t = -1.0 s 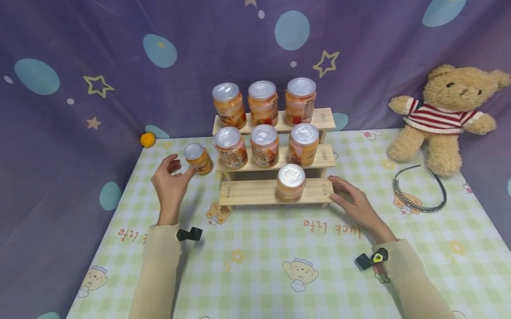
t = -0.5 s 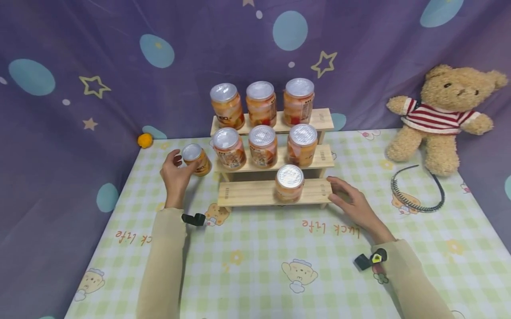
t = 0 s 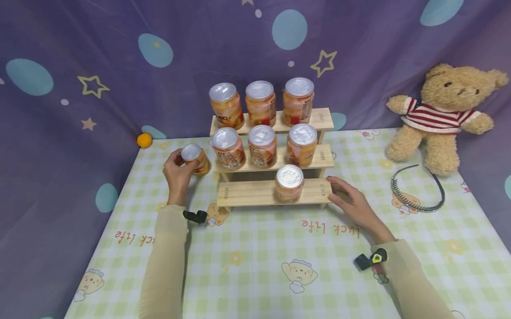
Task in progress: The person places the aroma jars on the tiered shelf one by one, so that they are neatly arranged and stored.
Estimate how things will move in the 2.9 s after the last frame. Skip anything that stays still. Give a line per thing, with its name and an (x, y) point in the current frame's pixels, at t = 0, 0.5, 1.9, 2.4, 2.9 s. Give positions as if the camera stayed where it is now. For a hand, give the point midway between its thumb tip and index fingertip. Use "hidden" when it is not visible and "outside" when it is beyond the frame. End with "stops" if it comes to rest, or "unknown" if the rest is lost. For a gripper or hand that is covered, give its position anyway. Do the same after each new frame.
orange aroma jar with silver lid: (196, 159) (195, 160) (191, 169) (213, 178) (237, 183)
left hand: (186, 154) (185, 154) (180, 163) (202, 173) (228, 177)

